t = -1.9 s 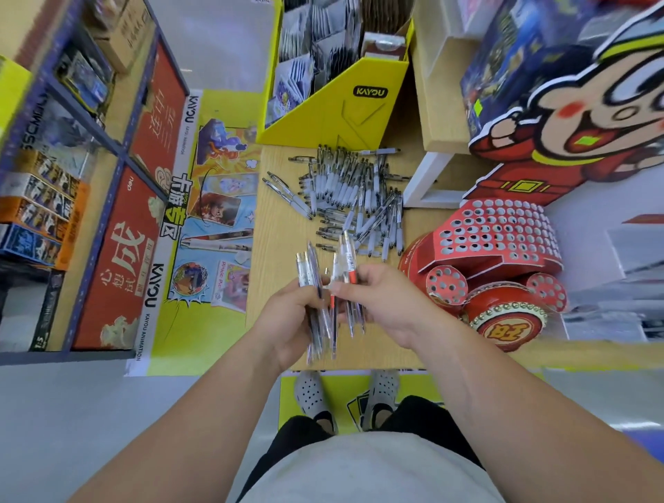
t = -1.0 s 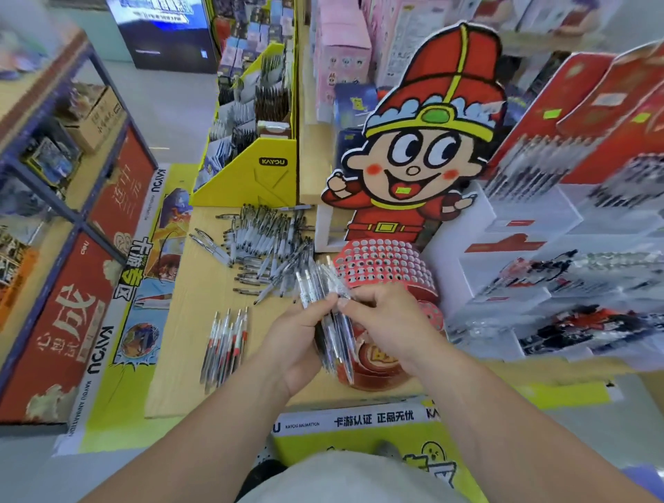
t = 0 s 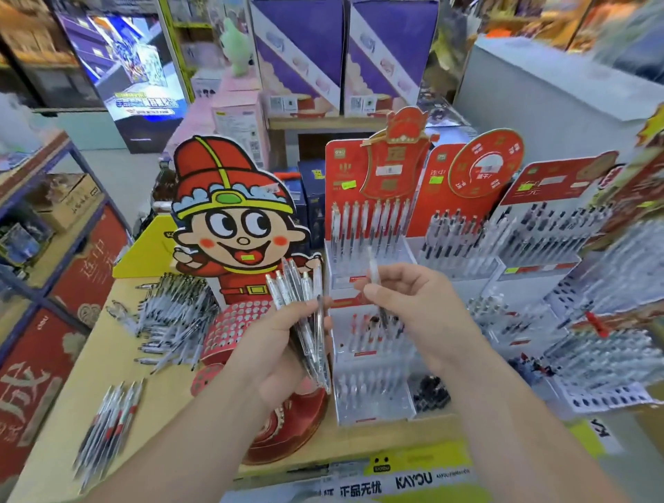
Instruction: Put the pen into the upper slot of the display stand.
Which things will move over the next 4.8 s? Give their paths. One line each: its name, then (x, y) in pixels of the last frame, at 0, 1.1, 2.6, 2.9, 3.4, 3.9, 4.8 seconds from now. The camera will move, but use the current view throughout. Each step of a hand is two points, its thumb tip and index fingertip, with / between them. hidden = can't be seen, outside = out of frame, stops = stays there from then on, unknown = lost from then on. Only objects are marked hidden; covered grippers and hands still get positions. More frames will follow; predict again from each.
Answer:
bunch of white pens: (302, 319) (301, 289) (300, 296) (300, 298) (322, 297) (330, 288) (307, 300)
white pen: (377, 285) (349, 221) (342, 227) (341, 229) hidden hidden hidden
white pen: hidden hidden hidden hidden (345, 283) (354, 274) (361, 226)
left hand: (322, 304)/(337, 304) (317, 275)/(327, 273) (316, 281)/(323, 281) (318, 281)/(325, 280) (349, 292)/(344, 271) (353, 278)/(355, 270) (325, 280)/(325, 275)
right hand: (364, 290)/(364, 279) (342, 220)/(353, 219) (342, 214)/(347, 209) (348, 205)/(354, 208) (339, 258)/(348, 258) (360, 250)/(354, 248) (366, 211)/(364, 196)

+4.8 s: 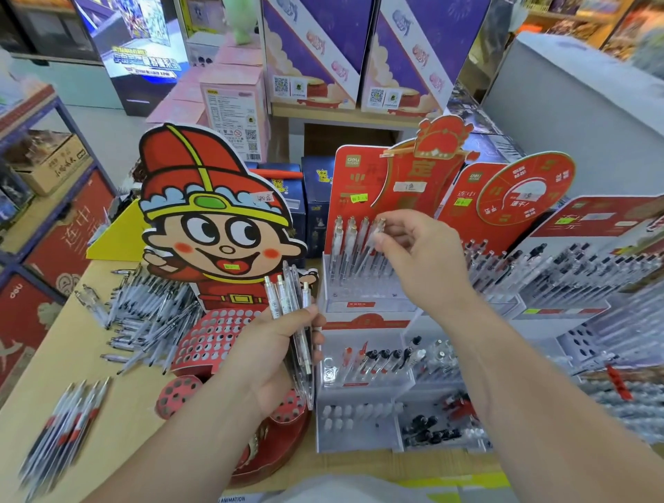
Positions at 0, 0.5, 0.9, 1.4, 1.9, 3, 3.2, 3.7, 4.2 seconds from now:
bunch of white pens: (295, 330) (297, 330) (306, 330) (326, 330) (305, 331) (328, 338) (335, 339) (300, 330) (312, 328)
white pen: hidden hidden hidden (354, 323) (387, 244) hidden hidden hidden hidden
white pen: hidden hidden hidden hidden hidden (347, 317) (370, 308) (371, 300) (380, 295)
left hand: (319, 310)/(319, 301) (321, 311)/(320, 306) (325, 324)/(332, 316) (352, 315)/(357, 300) (328, 311)/(331, 299) (369, 338)/(366, 320) (370, 327)/(363, 327) (327, 300)/(331, 296) (341, 307)/(344, 299)
right hand: (375, 232)/(375, 213) (368, 240)/(366, 228) (356, 261)/(354, 261) (356, 290)/(357, 293) (398, 221)/(399, 211) (350, 281)/(354, 285) (383, 268)/(384, 274) (400, 295)/(407, 296) (374, 299)/(368, 285)

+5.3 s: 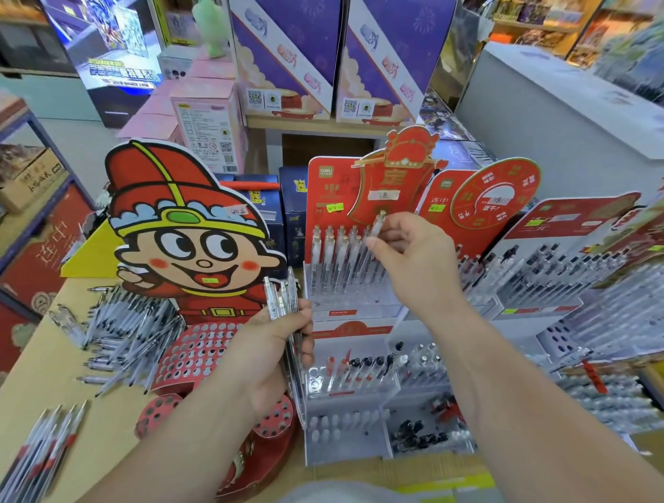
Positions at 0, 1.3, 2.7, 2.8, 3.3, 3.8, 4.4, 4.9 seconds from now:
bunch of white pens: (287, 337) (315, 354) (314, 335) (309, 334) (299, 339) (297, 342) (304, 347) (313, 348)
white pen: hidden (331, 325) (378, 287) (404, 288) (384, 249) (378, 256) (379, 259) hidden
left hand: (313, 312)/(316, 303) (349, 331)/(347, 333) (339, 294)/(347, 309) (327, 291)/(344, 310) (313, 293)/(332, 313) (314, 298)/(330, 316) (321, 300)/(337, 317) (324, 312)/(348, 319)
right hand: (368, 236)/(375, 228) (329, 294)/(336, 302) (373, 292)/(370, 274) (387, 265)/(387, 262) (389, 234)/(386, 236) (383, 250)/(394, 265) (387, 250)/(396, 272) (382, 253)/(389, 281)

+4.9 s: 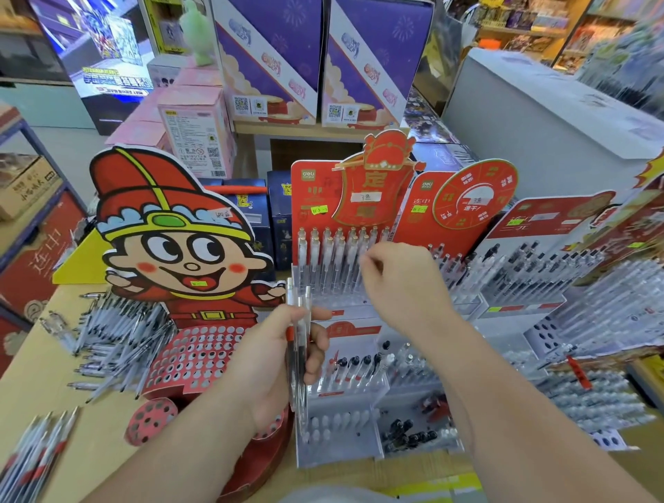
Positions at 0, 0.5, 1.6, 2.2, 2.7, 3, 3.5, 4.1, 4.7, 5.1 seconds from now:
bunch of white pens: (299, 347) (333, 345) (301, 348) (298, 349) (302, 347) (328, 341) (340, 334) (302, 342) stops
white pen: hidden (355, 322) (379, 256) (372, 261) hidden hidden hidden hidden hidden hidden
white pen: hidden hidden hidden hidden hidden (341, 333) (372, 307) (394, 251) (382, 261) (381, 263)
left hand: (309, 312)/(333, 319) (353, 311)/(373, 331) (317, 310)/(333, 311) (315, 311)/(328, 312) (319, 310)/(336, 320) (353, 319)/(360, 333) (359, 322)/(373, 325) (316, 314)/(330, 319) (308, 316)/(321, 320) (312, 312)/(326, 318)
right hand: (366, 253)/(373, 281) (363, 285)/(358, 298) (389, 236)/(385, 218) (379, 247)/(376, 233) (372, 244)/(383, 217) (342, 297)/(344, 305) (384, 279)/(384, 277) (401, 226)/(403, 215) (387, 242)/(388, 229) (385, 242)/(390, 229)

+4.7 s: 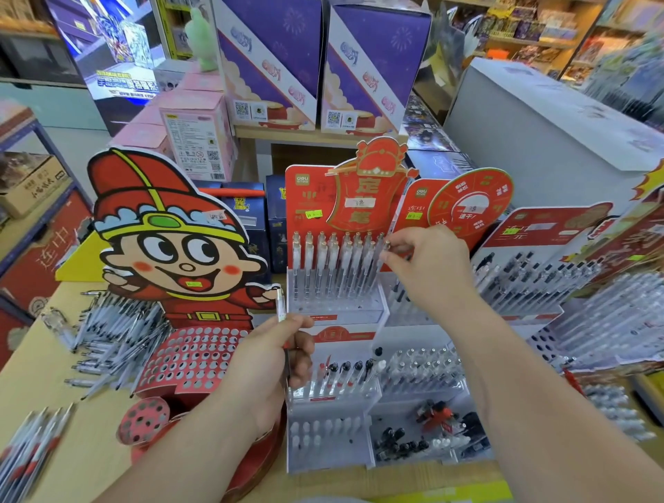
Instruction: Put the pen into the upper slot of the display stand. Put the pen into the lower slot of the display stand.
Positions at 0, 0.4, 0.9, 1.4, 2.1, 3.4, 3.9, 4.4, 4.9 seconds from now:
white pen: hidden hidden (307, 314) (306, 306) (300, 270) hidden hidden hidden hidden
left hand: (300, 319)/(312, 324) (304, 316)/(318, 323) (304, 309)/(322, 320) (299, 311)/(311, 308) (288, 308)/(293, 308) (255, 331)/(257, 343) (56, 452)/(58, 456) outside outside
right hand: (381, 248)/(383, 235) (379, 248)/(385, 235) (311, 288)/(313, 286) (311, 286)/(313, 282) (300, 255)/(301, 236) (270, 291)/(283, 273) (98, 420)/(114, 399) (11, 471)/(38, 446) (21, 457)/(65, 439)

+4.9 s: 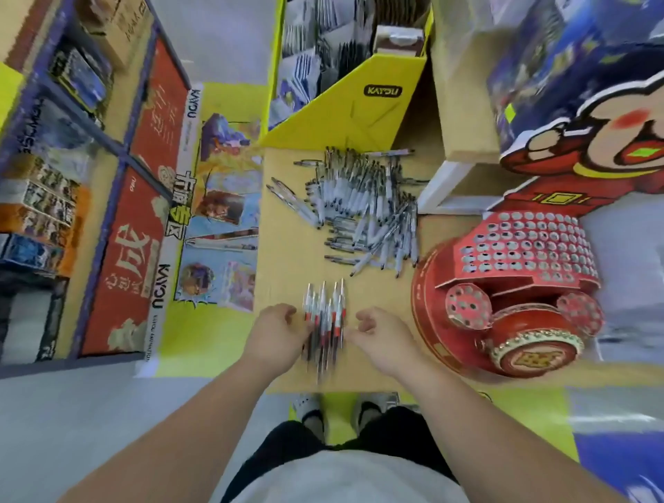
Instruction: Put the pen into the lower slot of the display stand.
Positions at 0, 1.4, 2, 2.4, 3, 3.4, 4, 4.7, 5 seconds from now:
bunch of white pens with red grips: (324, 324) (322, 322) (321, 324) (319, 320) (330, 304) (360, 309) (553, 332) outside outside
left hand: (307, 318)/(293, 309) (317, 311)/(318, 313) (316, 312)/(325, 315) (311, 311)/(326, 314) (330, 285)/(345, 293) (367, 294)/(381, 293) (564, 318)/(565, 303) outside outside
right hand: (343, 326)/(356, 312) (327, 318)/(321, 322) (331, 316)/(319, 324) (327, 313)/(317, 327) (339, 296)/(334, 318) (373, 300)/(364, 308) (578, 317)/(573, 297) outside outside

